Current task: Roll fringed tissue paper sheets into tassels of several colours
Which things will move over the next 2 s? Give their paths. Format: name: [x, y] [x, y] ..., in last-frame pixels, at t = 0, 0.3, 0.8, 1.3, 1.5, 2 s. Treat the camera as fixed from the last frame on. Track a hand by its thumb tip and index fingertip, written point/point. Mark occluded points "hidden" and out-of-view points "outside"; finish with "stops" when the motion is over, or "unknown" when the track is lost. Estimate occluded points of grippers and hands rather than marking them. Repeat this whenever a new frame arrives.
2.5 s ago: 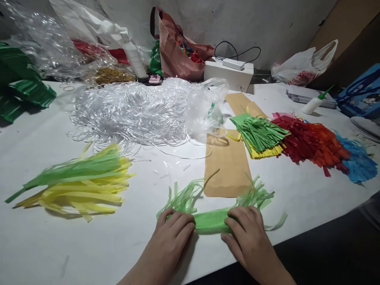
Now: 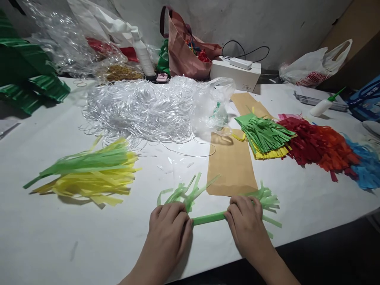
left hand: [187, 218]/[190, 224] [185, 216]/[193, 222] [193, 221]/[200, 226] [191, 216]/[194, 221] [191, 213]/[193, 221] [191, 215]/[199, 220]
right hand: [231, 210]/[229, 217] [233, 205]/[229, 211] [209, 219]/[209, 229] [229, 212]/[226, 219] [232, 211]/[229, 216] [231, 210]/[222, 216]

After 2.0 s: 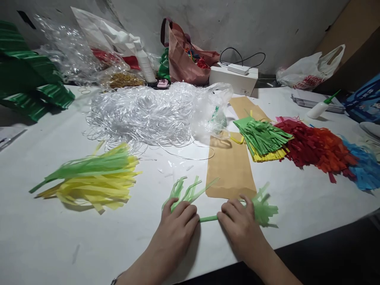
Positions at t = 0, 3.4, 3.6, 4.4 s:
green fringed tissue sheet: [208, 219] hidden [246, 211] [243, 234]
left hand: [190, 217]/[199, 223] [221, 171]/[217, 171] [217, 201]/[215, 199] [212, 228]/[216, 231]

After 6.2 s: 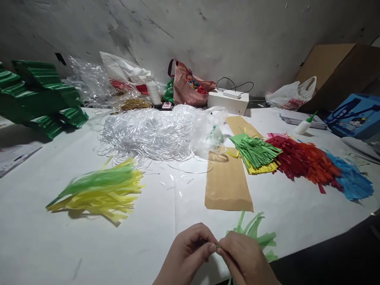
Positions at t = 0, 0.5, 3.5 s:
left hand: [218, 243]/[213, 253] [219, 246]/[214, 248] [240, 171]/[246, 161]
right hand: [221, 248]/[220, 260] [223, 249]/[223, 263] [278, 183]/[275, 172]

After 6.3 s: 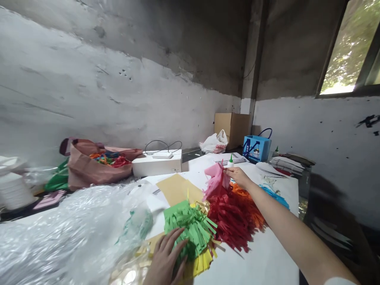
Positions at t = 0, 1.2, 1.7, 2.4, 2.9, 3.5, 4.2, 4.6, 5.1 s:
stack of pink fringed tissue sheets: [216, 180] outside outside outside outside outside outside outside outside
left hand: [183, 254]/[191, 241] outside outside outside unknown
right hand: [219, 172]/[218, 169] [209, 252]/[200, 236] unknown

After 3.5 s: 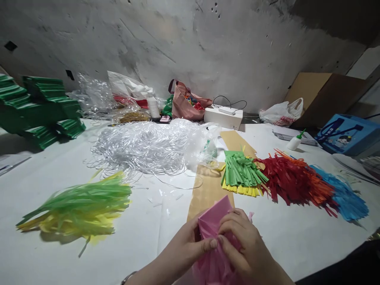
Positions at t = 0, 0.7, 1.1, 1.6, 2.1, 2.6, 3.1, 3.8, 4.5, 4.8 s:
stack of pink fringed tissue sheets: [215, 237] [213, 243] [215, 246] [224, 241] [226, 244] [225, 162] [257, 165] stops
pink fringed tissue sheet: hidden hidden hidden hidden [253, 221] [277, 226] [280, 227] [237, 238] [186, 228] [184, 235]
left hand: [222, 242]/[226, 215] [211, 230]/[223, 217] [206, 234]/[220, 213] [210, 244]/[224, 244] [215, 244]/[225, 245] [226, 128]/[218, 128] [249, 136]/[243, 132] [205, 231]/[199, 231] [164, 281]/[186, 267] [168, 254]/[167, 260]
right hand: [225, 236]/[222, 243] [220, 240]/[212, 217] [230, 227]/[216, 222] [247, 212]/[234, 210] [262, 205]/[251, 203] [301, 220]/[291, 217] [313, 243]/[299, 236] [263, 223]/[241, 221] [188, 253]/[182, 246] [197, 257]/[187, 246]

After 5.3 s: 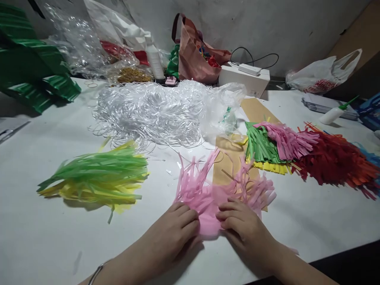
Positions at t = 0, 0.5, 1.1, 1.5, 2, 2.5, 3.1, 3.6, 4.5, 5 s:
left hand: [198, 231]/[196, 239] [196, 217]/[198, 214] [179, 217]/[190, 210] [207, 236]/[210, 238] [207, 229]/[213, 231] [199, 225]/[209, 229] [200, 192]/[196, 203] [200, 192]/[199, 199] [206, 211]/[207, 210] [199, 197]/[197, 205]
right hand: [223, 226]/[219, 231] [225, 226]/[217, 228] [234, 232]/[220, 235] [233, 229]/[225, 238] [233, 227]/[227, 232] [233, 224]/[219, 221] [229, 194]/[233, 205] [219, 218]/[215, 219] [230, 211]/[223, 207] [232, 197]/[230, 203]

